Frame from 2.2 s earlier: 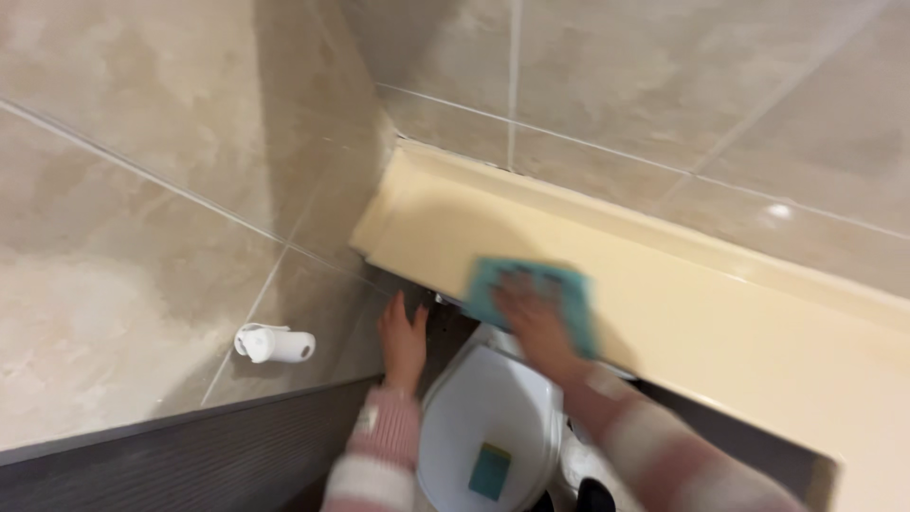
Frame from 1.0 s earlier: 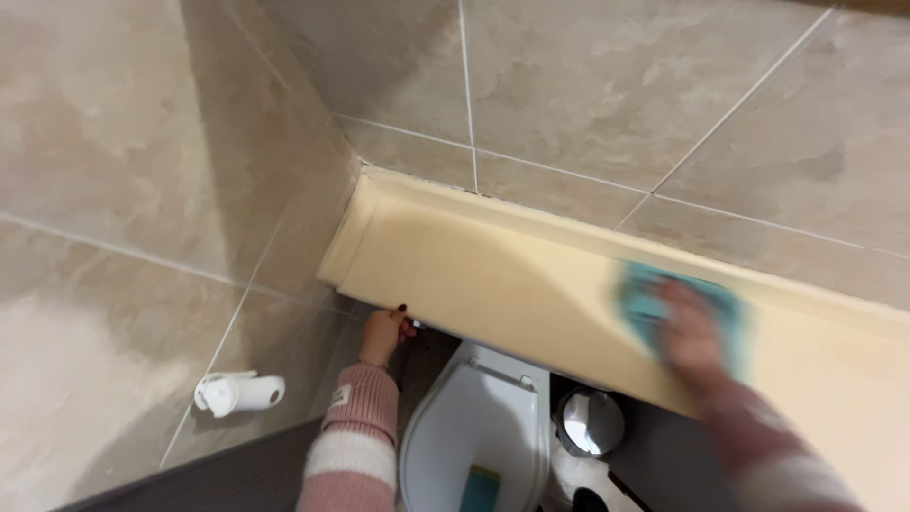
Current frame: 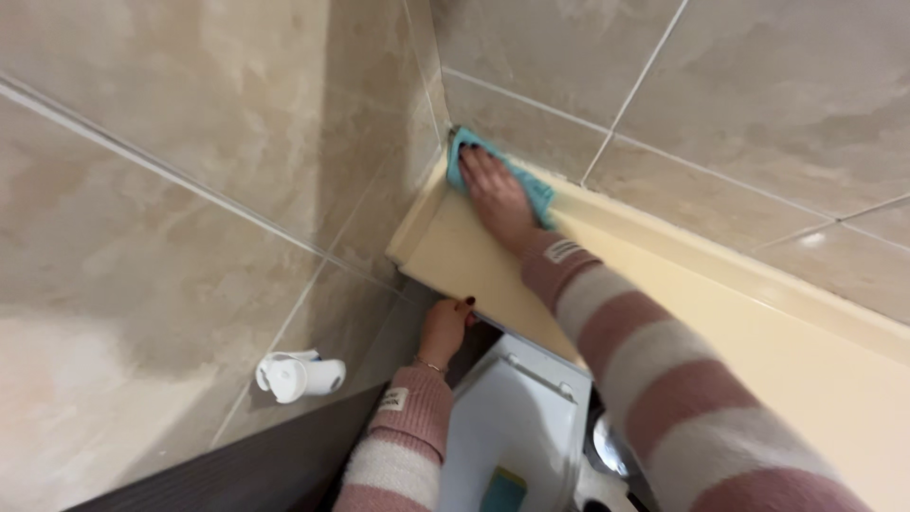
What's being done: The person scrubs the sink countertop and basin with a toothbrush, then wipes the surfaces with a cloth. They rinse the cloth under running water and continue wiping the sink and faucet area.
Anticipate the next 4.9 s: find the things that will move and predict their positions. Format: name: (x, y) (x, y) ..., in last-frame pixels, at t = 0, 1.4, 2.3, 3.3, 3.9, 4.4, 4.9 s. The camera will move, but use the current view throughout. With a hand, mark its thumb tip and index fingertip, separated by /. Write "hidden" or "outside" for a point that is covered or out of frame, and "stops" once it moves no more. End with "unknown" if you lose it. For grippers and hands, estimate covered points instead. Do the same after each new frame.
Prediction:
turquoise cleaning cloth: (498, 174) (677, 294) (451, 301) (728, 322) (567, 282) (693, 389) (807, 386)
left hand: (472, 298)/(469, 322) (467, 279)/(462, 306) (448, 434)/(457, 448) (479, 416)/(481, 407) (448, 410)/(435, 382) (476, 450)/(471, 424) (545, 492)/(540, 464)
right hand: (484, 194)/(468, 159) (668, 292)/(655, 265) (470, 276)/(450, 254) (696, 326)/(705, 295) (542, 277)/(567, 255) (656, 395)/(669, 364) (776, 358)/(822, 354)

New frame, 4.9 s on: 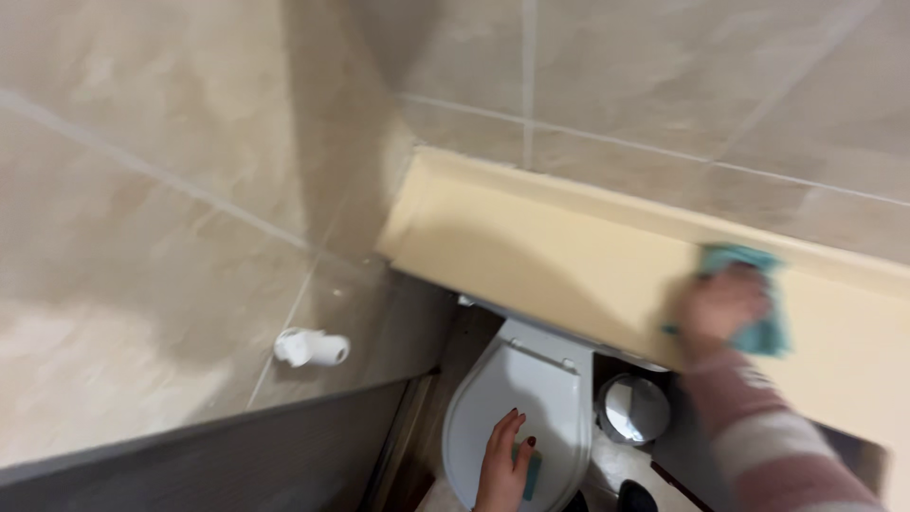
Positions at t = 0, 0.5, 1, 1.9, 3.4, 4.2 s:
turquoise cleaning cloth: (739, 296) (385, 181) (428, 207) (494, 166) outside outside
left hand: (527, 437)/(521, 415) (464, 450)/(459, 431) (468, 442)/(462, 419) (469, 451)/(463, 426) outside outside
right hand: (710, 278)/(745, 265) (402, 168)/(391, 138) (433, 218)/(423, 206) (478, 183)/(464, 164) outside outside

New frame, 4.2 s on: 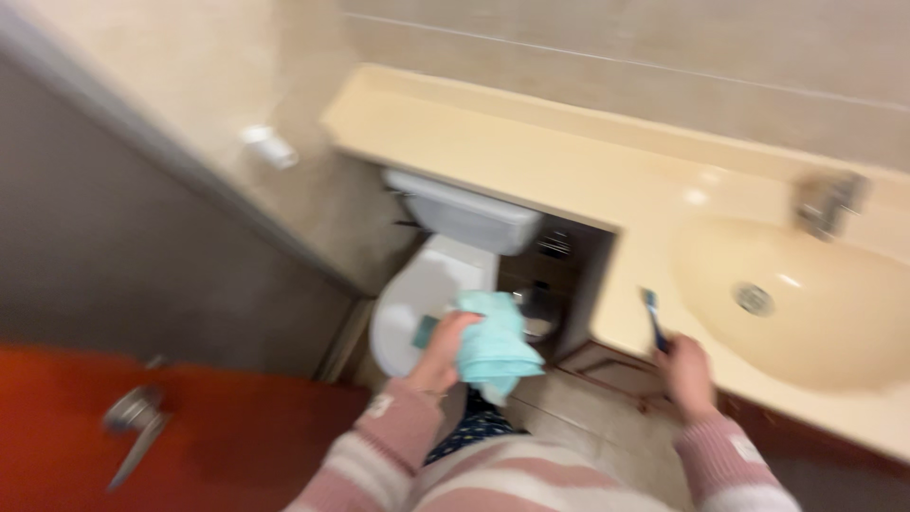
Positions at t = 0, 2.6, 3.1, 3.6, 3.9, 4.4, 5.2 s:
turquoise cleaning cloth: (495, 341) (575, 190) (373, 131) (392, 142) (571, 181) (422, 149) (480, 165)
left hand: (478, 316)/(488, 309) (604, 189)/(603, 162) (393, 117)/(381, 103) (422, 133)/(407, 116) (597, 179)/(598, 157) (445, 148)/(442, 134) (510, 173)/(503, 144)

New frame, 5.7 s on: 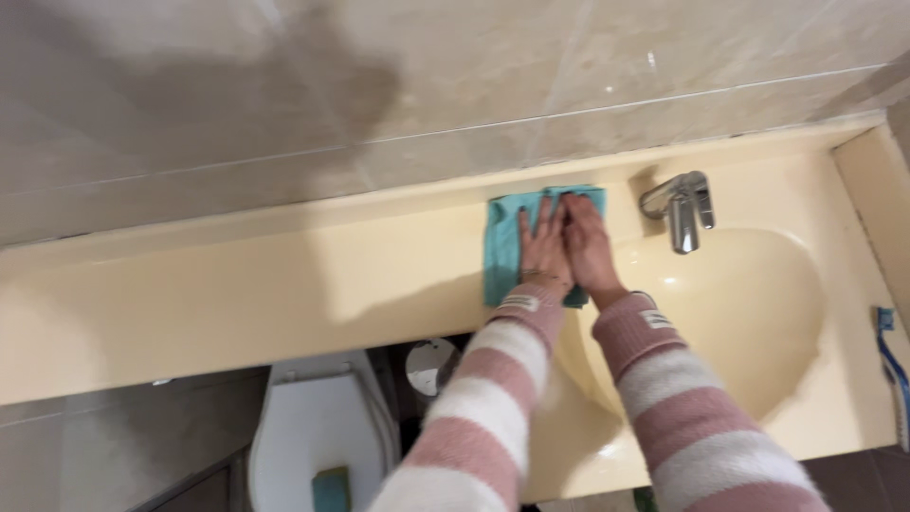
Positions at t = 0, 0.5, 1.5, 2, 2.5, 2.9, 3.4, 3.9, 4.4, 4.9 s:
turquoise cleaning cloth: (540, 242) (537, 244) (126, 360) (497, 262) (509, 365) (698, 411) (752, 371) (826, 374) (792, 222) (836, 299)
blue toothbrush: (896, 373) (896, 373) (896, 373) (896, 373) (896, 373) (896, 373) (903, 337) (845, 321) (629, 364) (746, 348)
left hand: (578, 259)/(570, 214) (563, 260)/(571, 219) (195, 348)/(158, 318) (463, 241)/(474, 220) (345, 362)/(347, 345) (532, 423)/(548, 410) outside/(869, 375) (849, 359)/(810, 349) (625, 411)/(618, 405) (738, 381)/(727, 383)
right hand: (576, 223)/(568, 197) (556, 236)/(570, 210) (122, 364)/(110, 325) (471, 246)/(494, 206) (480, 380)/(517, 328) (701, 414)/(742, 392) (738, 402)/(757, 374) (805, 364)/(858, 340) (781, 215)/(806, 182) (820, 287)/(840, 256)

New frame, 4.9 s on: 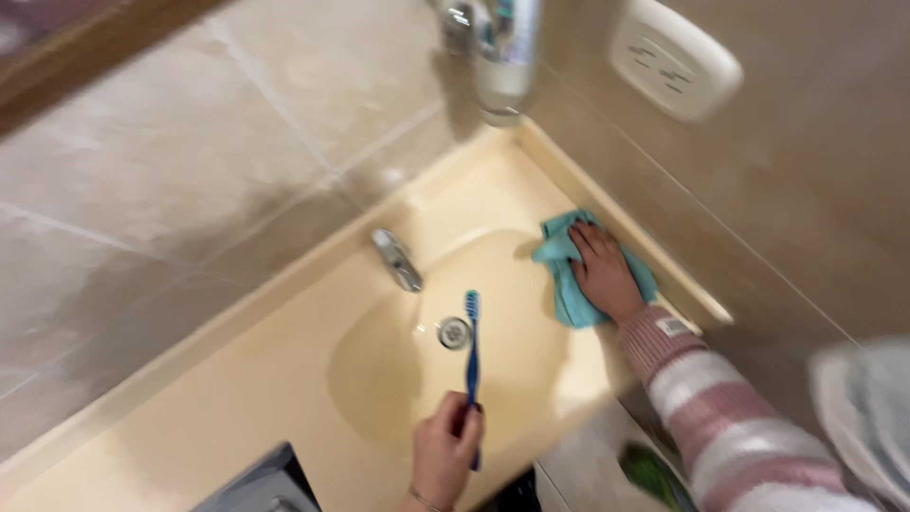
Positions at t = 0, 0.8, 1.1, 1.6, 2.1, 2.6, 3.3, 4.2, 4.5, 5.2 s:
turquoise cleaning cloth: (589, 267) (598, 160) (539, 152) (761, 401) (517, 168) (459, 257) (420, 164) (331, 264) (387, 222) (345, 283)
blue toothbrush: (472, 375) (443, 428) (442, 434) (460, 436) (455, 452) (458, 433) (420, 445) hidden hidden outside
left hand: (475, 408)/(471, 412) (446, 455)/(442, 455) (449, 453)/(446, 453) (452, 479)/(452, 478) (450, 483)/(449, 481) (455, 475)/(454, 475) (425, 489)/(425, 492) unknown
right hand: (574, 263)/(574, 232) (585, 185)/(575, 166) (530, 173)/(525, 150) (718, 381)/(711, 356) (509, 168)/(506, 145) (464, 242)/(436, 237) (426, 147)/(442, 130) (346, 230)/(371, 219) (379, 209)/(414, 200) (312, 296)/(318, 265)

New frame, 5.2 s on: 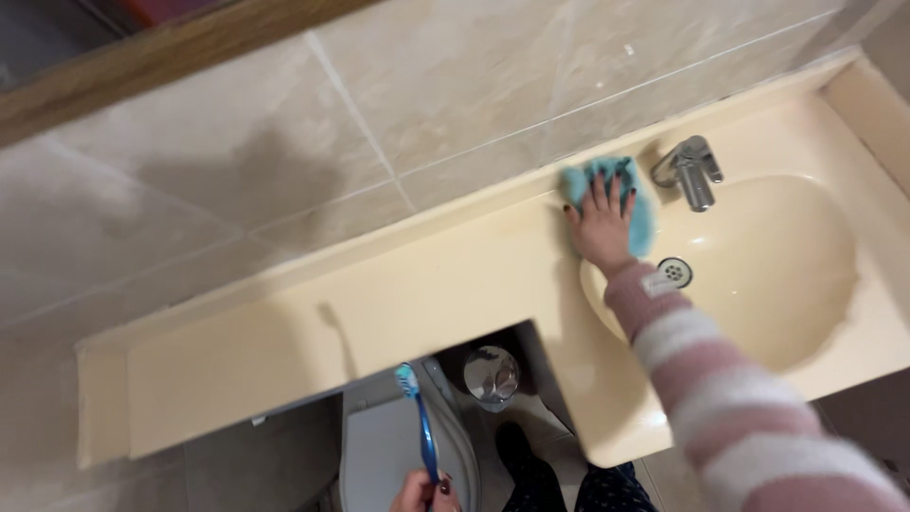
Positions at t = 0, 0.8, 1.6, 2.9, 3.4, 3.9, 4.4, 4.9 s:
turquoise cleaning cloth: (609, 203) (494, 266) (149, 365) (423, 296) (574, 226) (384, 313) (500, 222) (468, 260)
blue toothbrush: (424, 432) (383, 497) outside (220, 379) (207, 367) stops
left hand: (444, 481)/(440, 481) outside outside (235, 394)/(215, 394) (208, 499)/(230, 471) outside (354, 412)/(360, 401) (378, 420)/(385, 411)
right hand: (565, 209)/(584, 180) (475, 280)/(468, 259) (137, 400)/(132, 362) (409, 317)/(407, 282) (564, 236)/(565, 208) (382, 317)/(356, 301) (513, 242)/(489, 229) (456, 290)/(446, 262)

